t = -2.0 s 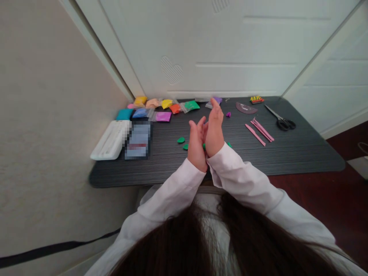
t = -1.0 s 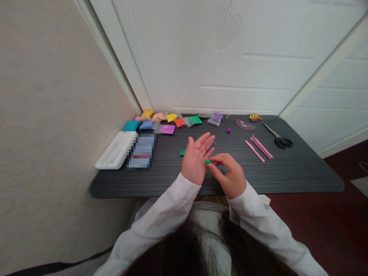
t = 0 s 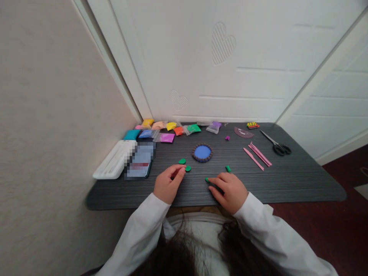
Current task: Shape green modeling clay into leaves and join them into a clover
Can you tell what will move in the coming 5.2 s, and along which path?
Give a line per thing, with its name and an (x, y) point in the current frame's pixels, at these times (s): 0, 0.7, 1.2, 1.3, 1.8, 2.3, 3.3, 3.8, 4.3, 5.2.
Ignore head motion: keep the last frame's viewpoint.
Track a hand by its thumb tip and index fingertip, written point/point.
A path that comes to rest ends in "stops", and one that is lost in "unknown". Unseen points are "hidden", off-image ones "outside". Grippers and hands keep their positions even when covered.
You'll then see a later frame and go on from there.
right hand: (212, 188)/(208, 181) (208, 193)/(205, 177) (210, 199)/(204, 181) (210, 199)/(205, 179) (208, 194)/(206, 175) (208, 191)/(206, 173) (207, 185)/(206, 168) (208, 179)/(208, 178) (209, 192)/(206, 177) (208, 199)/(204, 181)

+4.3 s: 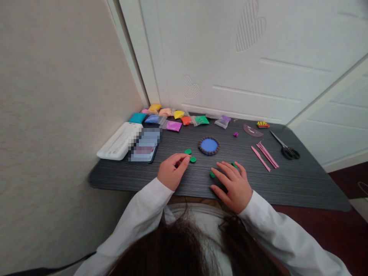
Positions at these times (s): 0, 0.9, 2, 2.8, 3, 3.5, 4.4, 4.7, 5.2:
small green clay teardrop: (212, 175) hidden hidden (214, 168) stops
flat green clay leaf: (193, 159) (193, 159) (193, 159) (193, 159) (193, 160) (218, 173) (223, 188) stops
left hand: (189, 159)/(191, 158) (189, 159)/(191, 158) (189, 159)/(191, 158) (188, 160)/(188, 157) (190, 161)/(190, 159) (206, 178)/(213, 172) (207, 190)/(220, 191) (207, 191)/(219, 191) (206, 190)/(217, 186)
right hand: (214, 186)/(212, 171) (213, 192)/(210, 174) (212, 192)/(210, 173) (214, 180)/(215, 164) (215, 178)/(215, 163) (226, 184)/(223, 175) (221, 193)/(219, 191) (221, 194)/(219, 190) (222, 189)/(221, 189)

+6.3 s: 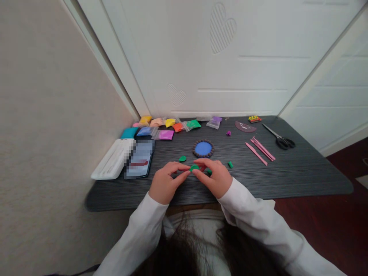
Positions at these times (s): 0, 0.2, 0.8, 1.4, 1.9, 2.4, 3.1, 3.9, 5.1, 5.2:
flat green clay leaf: (194, 168) (202, 166) (214, 170) (219, 174) (218, 174) (218, 173) (217, 170) stops
flat green clay leaf: (183, 159) (184, 159) (193, 159) (205, 170) (207, 170) (207, 170) (207, 166) stops
left hand: (190, 173)/(190, 171) (183, 162)/(184, 156) (193, 161)/(191, 157) (207, 175)/(206, 167) (209, 176)/(207, 168) (210, 176)/(206, 167) (208, 174)/(199, 171) (206, 173)/(199, 167) (209, 172)/(198, 161) (209, 170)/(198, 161)
right hand: (195, 172)/(193, 164) (200, 169)/(198, 166) (212, 173)/(212, 168) (216, 179)/(213, 173) (215, 178)/(213, 173) (214, 178)/(213, 174) (212, 173)/(213, 169) (212, 171)/(215, 166) stops

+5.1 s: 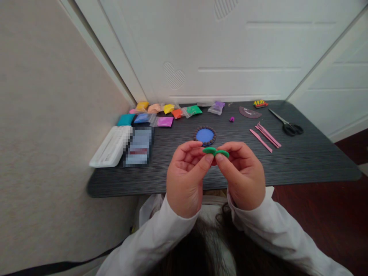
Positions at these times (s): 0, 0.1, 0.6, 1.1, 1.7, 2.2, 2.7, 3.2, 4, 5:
flat green clay leaf: (222, 153) (221, 153) (220, 150) (209, 151) (214, 153) (214, 153) (207, 151) (198, 151) (200, 149) (200, 146)
flat green clay leaf: (209, 151) (209, 150) (208, 148) (198, 150) (201, 153) (203, 154) (199, 153) (192, 155) (193, 155) (196, 154)
left hand: (213, 158)/(201, 146) (212, 156)/(201, 146) (209, 154)/(202, 141) (204, 152)/(199, 147) (208, 157)/(203, 151) (208, 159)/(206, 152) (204, 157)/(203, 152) (198, 157)/(195, 149) (197, 158)/(199, 152) (198, 158)/(201, 149)
right hand: (216, 157)/(220, 151) (216, 156)/(220, 151) (215, 153)/(219, 147) (216, 155)/(215, 146) (215, 156)/(220, 151) (214, 157)/(217, 151) (206, 155)/(208, 148) (199, 154)/(201, 151) (202, 155)/(203, 149) (203, 156)/(198, 151)

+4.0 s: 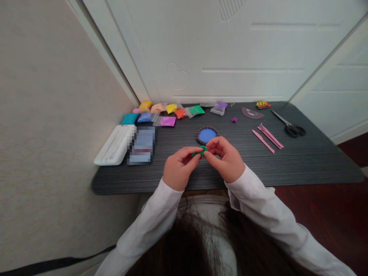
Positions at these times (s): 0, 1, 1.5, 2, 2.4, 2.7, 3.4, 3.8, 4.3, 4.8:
flat green clay leaf: (204, 149) (205, 145) (205, 146) (206, 146) (208, 146) (205, 145) (205, 148) (201, 151) (197, 152) (200, 174)
flat green clay leaf: (197, 154) (200, 153) (200, 152) (201, 153) (203, 153) (201, 152) (199, 154) (196, 156) (200, 164) (205, 177)
left hand: (201, 157)/(203, 151) (203, 157)/(205, 148) (205, 156)/(199, 144) (205, 158)/(201, 144) (203, 160)/(201, 145) (201, 157)/(199, 145) (205, 158)/(199, 146) (204, 158)/(197, 147) (200, 158)/(193, 146) (208, 176)/(197, 156)
right hand: (205, 154)/(207, 148) (207, 155)/(202, 151) (206, 155)/(204, 151) (207, 154)/(204, 152) (208, 154)/(207, 152) (209, 157)/(206, 150) (209, 156)/(208, 151) (211, 159)/(205, 153) (213, 164)/(208, 157) (211, 178)/(208, 174)

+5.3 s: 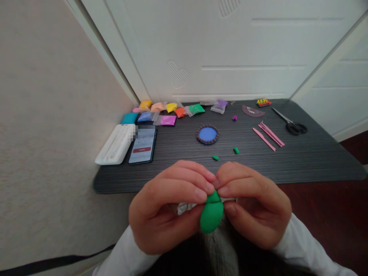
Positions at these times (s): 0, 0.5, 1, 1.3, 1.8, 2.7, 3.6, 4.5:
flat green clay leaf: (211, 215) (211, 188) (210, 160) (208, 156) (213, 153) (212, 150) (212, 152) (216, 155)
flat green clay leaf: (213, 197) (199, 185) (203, 167) (199, 161) (207, 160) (207, 157) (206, 159) (209, 159)
left hand: (212, 212)/(213, 200) (211, 189)/(212, 174) (211, 170)/(206, 157) (206, 161)/(203, 153) (205, 163)/(204, 150) (209, 163)/(207, 148) (204, 157)/(206, 148) (212, 169)/(206, 152)
right hand: (225, 209)/(219, 198) (223, 191)/(217, 178) (216, 169)/(214, 164) (216, 168)/(214, 164) (214, 163)/(210, 158) (215, 161)/(210, 155) (216, 167)/(210, 160) (217, 168)/(212, 162)

